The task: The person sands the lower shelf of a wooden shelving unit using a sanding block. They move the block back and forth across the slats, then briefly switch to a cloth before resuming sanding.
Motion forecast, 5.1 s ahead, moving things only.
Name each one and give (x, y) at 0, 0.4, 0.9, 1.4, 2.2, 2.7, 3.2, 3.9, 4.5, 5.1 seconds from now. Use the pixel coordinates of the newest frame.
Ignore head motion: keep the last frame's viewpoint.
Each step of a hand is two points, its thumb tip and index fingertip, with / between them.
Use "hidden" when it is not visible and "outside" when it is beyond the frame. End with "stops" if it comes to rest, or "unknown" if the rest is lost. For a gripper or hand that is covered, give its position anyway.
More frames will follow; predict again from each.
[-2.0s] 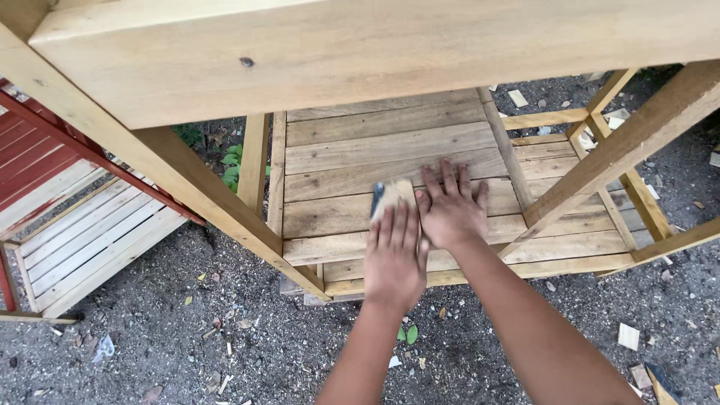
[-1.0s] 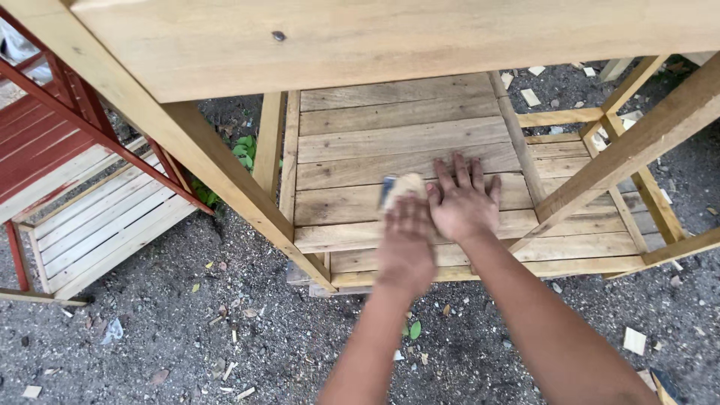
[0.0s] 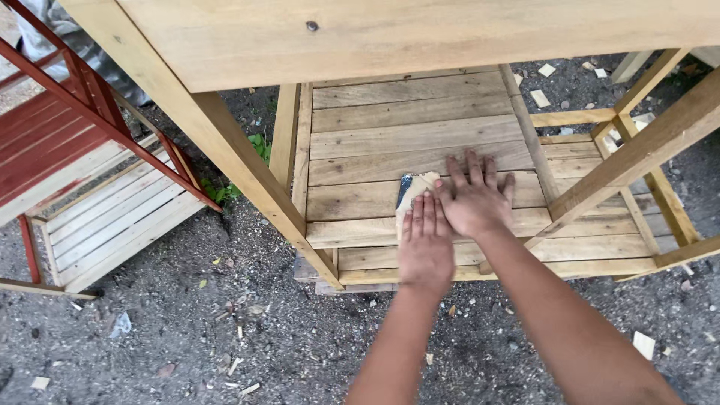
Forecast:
tan and blue sandpaper pad: (417, 191) (409, 189) (414, 185) (415, 185) (354, 170) (383, 160) (389, 169) (385, 139) (385, 148) (385, 158)
left hand: (423, 228)/(411, 192) (401, 223)/(401, 187) (413, 231)/(414, 188) (413, 234)/(411, 190) (388, 195)/(364, 169) (408, 192)/(387, 165) (401, 203)/(401, 175) (416, 158)/(399, 133) (417, 158)/(396, 136) (419, 181)/(398, 153)

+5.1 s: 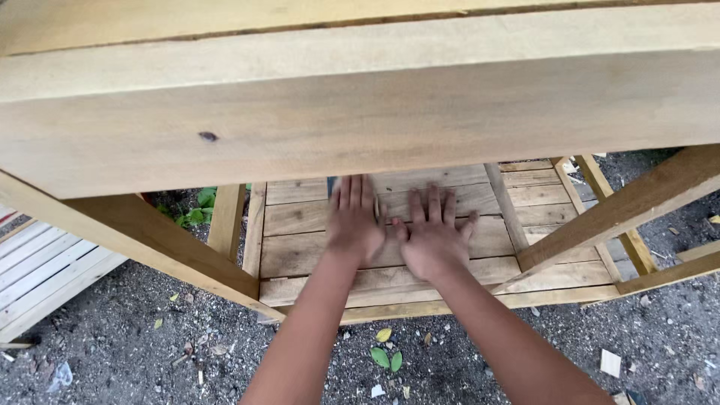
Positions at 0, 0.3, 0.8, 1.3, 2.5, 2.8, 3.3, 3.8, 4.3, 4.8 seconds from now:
tan and blue sandpaper pad: (351, 186) (350, 186) (350, 185) hidden hidden (351, 218) (360, 206) (354, 194) (352, 182) (350, 177)
left hand: (386, 210)/(364, 181) (378, 197)/(361, 172) (380, 203)/(360, 179) (378, 191)/(360, 174) (376, 193)/(360, 171) (378, 249)/(367, 214) (388, 235)/(377, 202) (383, 229)/(368, 196) (385, 219)/(369, 187) (381, 210)/(367, 181)
right hand: (396, 220)/(415, 187) (396, 219)/(414, 186) (398, 219)/(416, 187) (397, 220)/(416, 188) (390, 212)/(405, 181) (388, 207)/(403, 176) (389, 201)/(406, 170) (389, 217)/(401, 184) stops

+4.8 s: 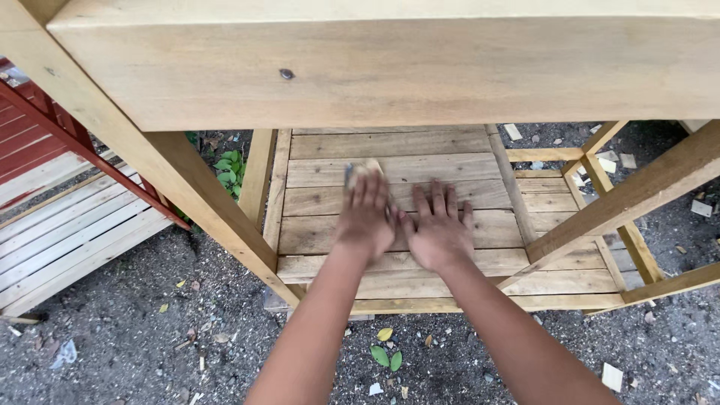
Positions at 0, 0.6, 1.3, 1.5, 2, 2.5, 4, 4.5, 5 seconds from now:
tan and blue sandpaper pad: (364, 174) (369, 198) (355, 230) (357, 183) (361, 182) (369, 189) (327, 225) (304, 159) (304, 180)
left hand: (393, 209)/(381, 179) (397, 238)/(387, 205) (380, 264)/(371, 230) (387, 211)/(374, 183) (387, 212)/(374, 185) (395, 220)/(383, 192) (363, 255)/(348, 216) (341, 177)/(317, 153) (341, 201)/(316, 177)

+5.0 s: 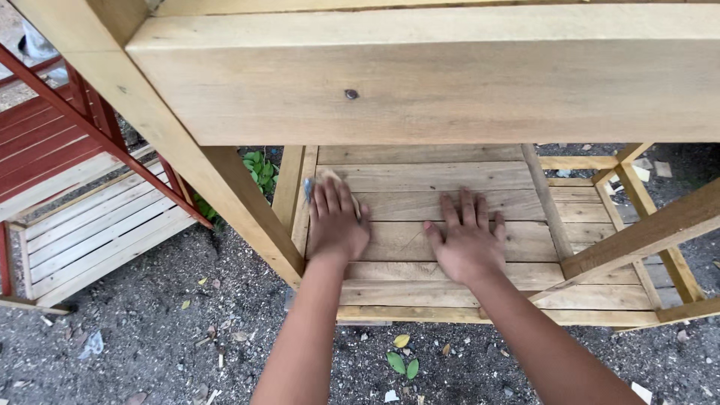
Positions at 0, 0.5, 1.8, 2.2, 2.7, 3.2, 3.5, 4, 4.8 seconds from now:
tan and blue sandpaper pad: (326, 185) (334, 239) (331, 192) (327, 192) (334, 250) (327, 171) (334, 238) (336, 194) (339, 230)
left hand: (363, 206)/(339, 181) (371, 267)/(349, 232) (368, 217)/(344, 190) (364, 214)/(342, 187) (371, 278)/(346, 238) (363, 193)/(339, 169) (371, 268)/(346, 234) (374, 223)/(351, 193) (377, 256)/(353, 218)

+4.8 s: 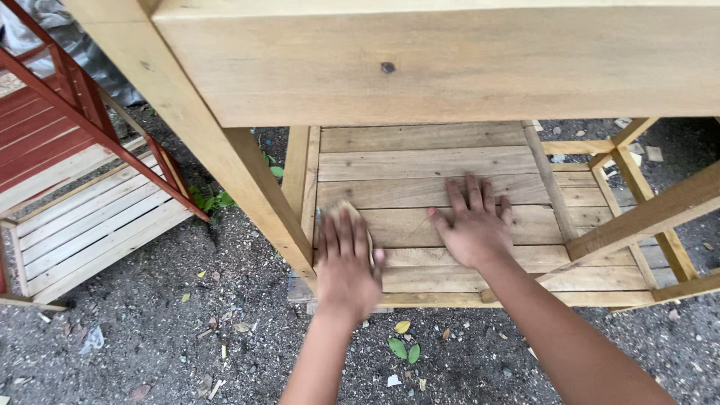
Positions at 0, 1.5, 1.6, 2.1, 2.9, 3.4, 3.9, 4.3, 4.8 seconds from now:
tan and blue sandpaper pad: (341, 217) (340, 219) (340, 225) (338, 183) (336, 195) (327, 149) (338, 207) (328, 165) (322, 163)
left hand: (378, 242)/(354, 205) (375, 245)/(354, 212) (375, 252)/(356, 218) (372, 210)/(350, 180) (368, 224)/(348, 193) (364, 169)/(340, 146) (372, 234)/(352, 201) (365, 193)/(343, 165) (360, 182)/(336, 157)

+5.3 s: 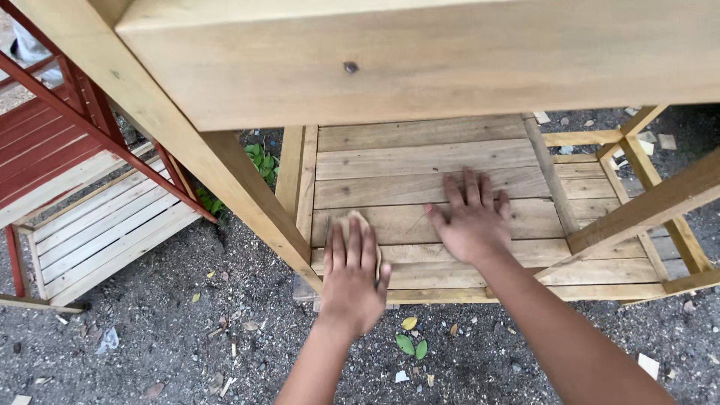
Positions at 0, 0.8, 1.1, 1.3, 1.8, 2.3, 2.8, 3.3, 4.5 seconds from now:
tan and blue sandpaper pad: (351, 226) (367, 217) (368, 216) (331, 165) (357, 185) (361, 227) (365, 163) (374, 156) hidden
left hand: (390, 256)/(368, 216) (399, 255)/(384, 217) (389, 241)/(377, 208) (367, 189)/(347, 163) (390, 219)/(377, 186) (393, 264)/(383, 224) (395, 195)/(381, 165) (407, 185)/(391, 156) (342, 185)/(305, 175)

